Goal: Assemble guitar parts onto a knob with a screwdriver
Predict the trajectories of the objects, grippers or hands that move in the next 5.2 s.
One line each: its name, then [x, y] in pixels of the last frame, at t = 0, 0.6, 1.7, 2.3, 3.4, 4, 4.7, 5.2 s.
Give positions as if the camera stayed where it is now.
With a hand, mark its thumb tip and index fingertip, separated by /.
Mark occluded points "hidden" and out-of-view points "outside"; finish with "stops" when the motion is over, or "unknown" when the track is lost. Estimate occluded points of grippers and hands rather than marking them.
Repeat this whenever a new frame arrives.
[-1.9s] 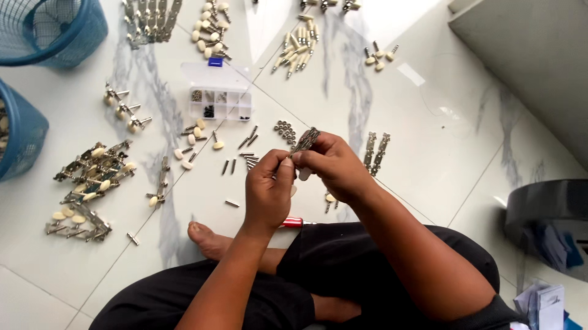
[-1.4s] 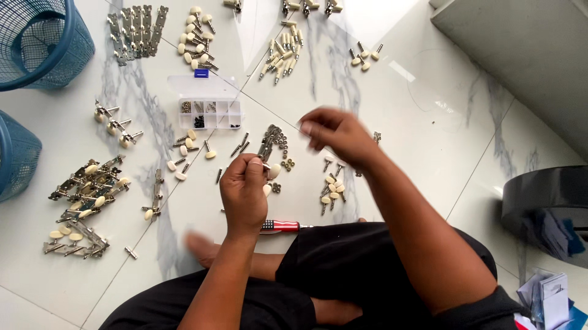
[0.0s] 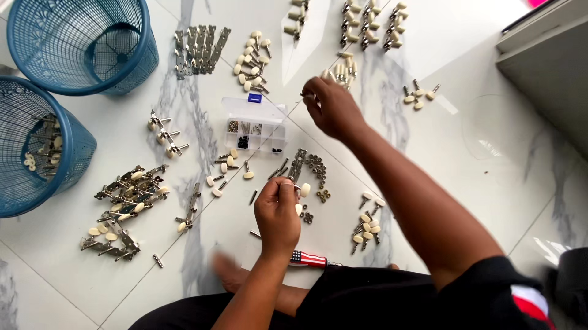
metal tuner plate with cream knobs: [293, 178] [296, 181] [321, 202] [317, 196] [311, 192] [319, 193] [340, 193] [333, 192]
cream-sleeved string post: [305, 94] hidden hidden hidden hidden hidden [326, 192] [321, 191]
left hand: [287, 183]/[296, 194] [288, 192]/[297, 203] [309, 215]/[319, 221] [308, 204]/[317, 211] [303, 198]/[310, 208] [307, 208]/[316, 214] [337, 216]/[314, 187] [326, 208]/[316, 185]
right hand: [307, 100]/[307, 94] [319, 184]/[319, 178] [330, 200]/[329, 193] [327, 194]/[324, 188] [321, 198]/[314, 190] [320, 189]/[315, 194] [341, 180]/[332, 184] [335, 182]/[323, 185]

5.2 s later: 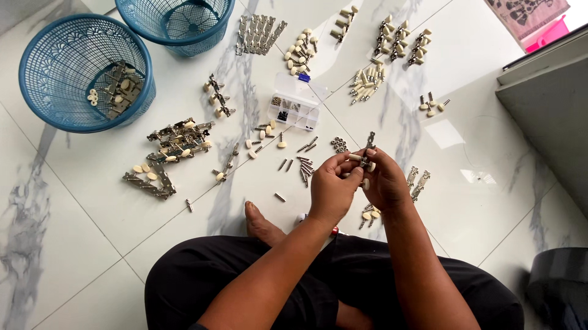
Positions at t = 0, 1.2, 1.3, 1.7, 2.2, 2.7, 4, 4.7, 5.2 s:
metal tuner plate with cream knobs: [366, 159] [257, 102] [263, 103] [283, 124] [280, 135] [285, 133] [311, 141] [316, 140] [318, 140]
American flag pattern screwdriver: [333, 231] [315, 222] [313, 222] [355, 136] [318, 91] [319, 104] [354, 105] [353, 112] [350, 114]
left hand: [359, 170]/[351, 153] [256, 110]/[254, 103] [262, 113]/[259, 106] [282, 131]/[280, 126] [281, 141]/[278, 136] [285, 139]/[281, 134] [309, 139]/[307, 134] [313, 142]/[311, 137] [315, 142]/[313, 136]
right hand: [368, 152]/[356, 155] [317, 235]/[321, 219] [318, 233]/[318, 220] [334, 148]/[350, 128] [318, 103]/[325, 71] [320, 117]/[323, 86] [358, 114]/[380, 81] [355, 121]/[376, 90] [352, 123]/[372, 92]

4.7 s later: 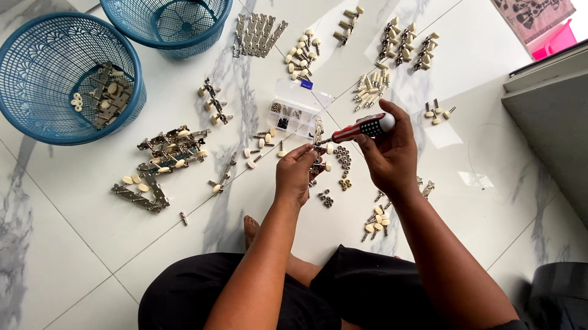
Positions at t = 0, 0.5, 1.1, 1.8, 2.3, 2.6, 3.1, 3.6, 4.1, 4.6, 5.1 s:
right hand: [361, 136]/[385, 104] [359, 138]/[381, 106] [363, 134]/[385, 104] [371, 131]/[392, 105] [376, 131]/[395, 110] [377, 132]/[395, 112] [377, 135]/[397, 113] [370, 138]/[393, 114] [370, 137]/[393, 114] [371, 138]/[395, 115] [366, 142]/[393, 118]

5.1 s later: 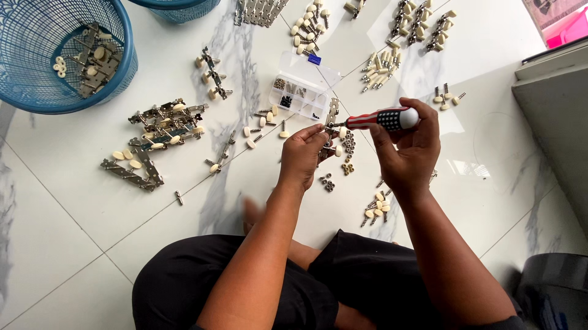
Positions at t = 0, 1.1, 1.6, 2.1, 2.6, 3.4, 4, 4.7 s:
metal tuner plate with cream knobs: [330, 130] [341, 139] [351, 155] [350, 153] [353, 154] [356, 158] stops
American flag pattern screwdriver: [379, 120] [378, 142] [394, 155] [393, 158] [394, 161] [399, 158] [404, 163] [404, 161]
left hand: [327, 135]/[325, 127] [336, 147]/[337, 137] [346, 162]/[349, 153] [346, 163]/[350, 153] [347, 163]/[348, 153] [353, 169]/[353, 158] stops
right hand: [379, 125]/[410, 100] [369, 146]/[400, 132] [401, 158]/[405, 131] [395, 166]/[403, 145] [391, 169]/[397, 149] [394, 163]/[404, 140] [398, 163]/[410, 147] [410, 171]/[420, 131]

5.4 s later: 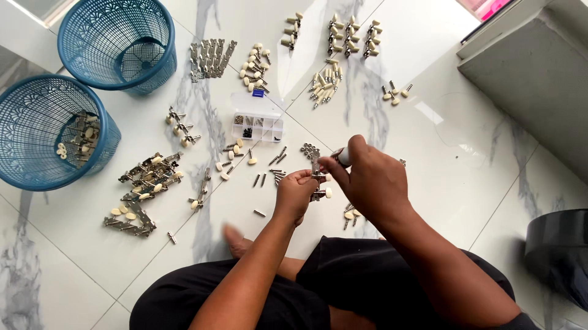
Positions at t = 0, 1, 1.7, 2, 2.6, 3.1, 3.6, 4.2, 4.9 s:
metal tuner plate with cream knobs: [317, 177] [318, 175] [309, 167] [304, 162] [303, 163] [303, 161] [307, 168] [317, 172] [323, 177]
American flag pattern screwdriver: [343, 156] [347, 162] [343, 164] [344, 164] [336, 171] [346, 179] [334, 189] [345, 200] [346, 202]
left hand: [318, 184]/[319, 173] [319, 185]/[318, 172] [304, 179]/[302, 168] [314, 174]/[306, 159] [312, 172]/[307, 157] [311, 170]/[297, 163] [308, 180]/[296, 171] [312, 182]/[303, 173] [318, 187]/[308, 179]
right hand: [324, 160]/[353, 159] [341, 156]/[361, 155] [343, 171]/[358, 148] [353, 170]/[352, 152] [345, 179]/[341, 161] [355, 184]/[361, 168] [339, 203]/[338, 186] [352, 212]/[353, 194] [348, 214]/[352, 201]

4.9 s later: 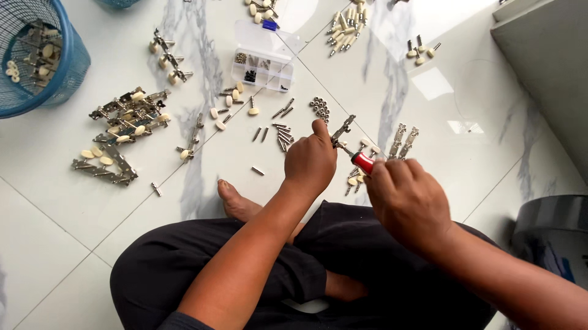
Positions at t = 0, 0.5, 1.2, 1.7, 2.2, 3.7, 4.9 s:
American flag pattern screwdriver: [367, 166] [371, 169] [364, 164] [371, 175] [364, 172] [362, 185] hidden
left hand: [330, 146]/[320, 137] [324, 146]/[318, 138] [326, 150]/[317, 139] [323, 150]/[316, 143] [332, 152]/[319, 142] [330, 157]/[318, 145] [341, 155]/[341, 136]
right hand: [368, 179]/[374, 165] [373, 178]/[377, 163] [378, 176]/[368, 164] [364, 168]/[360, 168] [369, 186]/[361, 170] [361, 192]/[359, 176] [323, 193]/[308, 188]

